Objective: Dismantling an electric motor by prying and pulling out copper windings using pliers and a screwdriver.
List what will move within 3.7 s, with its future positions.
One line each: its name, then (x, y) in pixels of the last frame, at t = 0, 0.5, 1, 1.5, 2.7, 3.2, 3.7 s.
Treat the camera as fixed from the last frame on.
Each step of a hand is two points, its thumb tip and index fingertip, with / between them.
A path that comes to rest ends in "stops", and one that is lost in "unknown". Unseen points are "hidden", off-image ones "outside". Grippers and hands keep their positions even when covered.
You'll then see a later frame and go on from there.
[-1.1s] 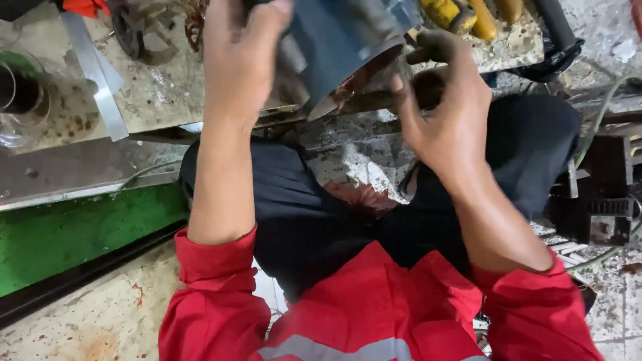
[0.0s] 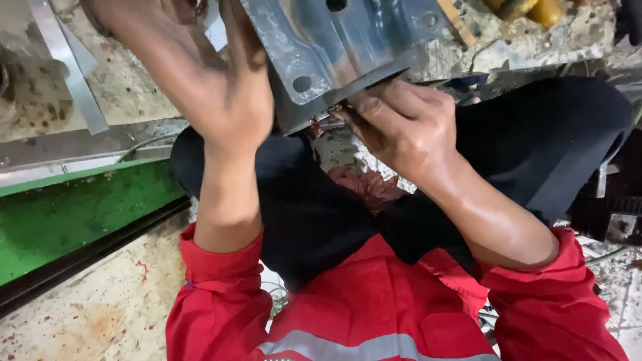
blue-grey electric motor housing: (336, 50) (340, 55) (332, 51) (341, 54) (355, 35) (360, 32) (367, 43)
left hand: (241, 20)/outside (337, 100)/(268, 13) (332, 105)/(254, 13) (356, 105)/(297, 21) (390, 52)/(317, 17) (367, 87)/outside (377, 78)/outside
right hand: (336, 115)/(355, 101) (394, 82)/(403, 80) (336, 114)/(358, 86) (352, 109)/(364, 87) (370, 87)/(391, 113) unknown

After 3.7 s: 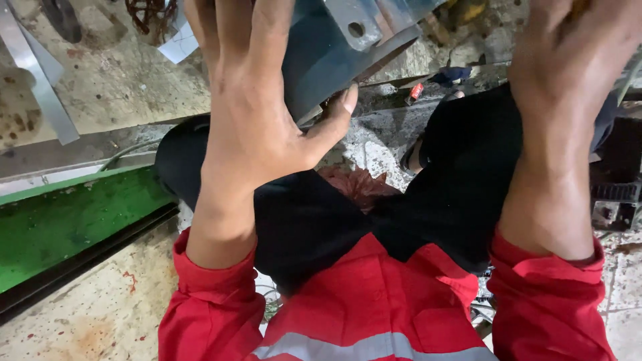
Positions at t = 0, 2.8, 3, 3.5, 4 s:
blue-grey electric motor housing: (341, 45) (338, 58) (342, 58) (392, 21) (360, 21)
orange-handled long-nose pliers: hidden (390, 136) (389, 133) (399, 147) (398, 172)
left hand: (355, 80)/outside (404, 28)/(398, 29) (404, 29)/(384, 38) (394, 28)/(362, 50) (403, 40)/outside
right hand: outside/(571, 18) (393, 150)/(399, 152) (390, 145)/(394, 155) (437, 138)/(402, 138) (387, 184)/(381, 172)

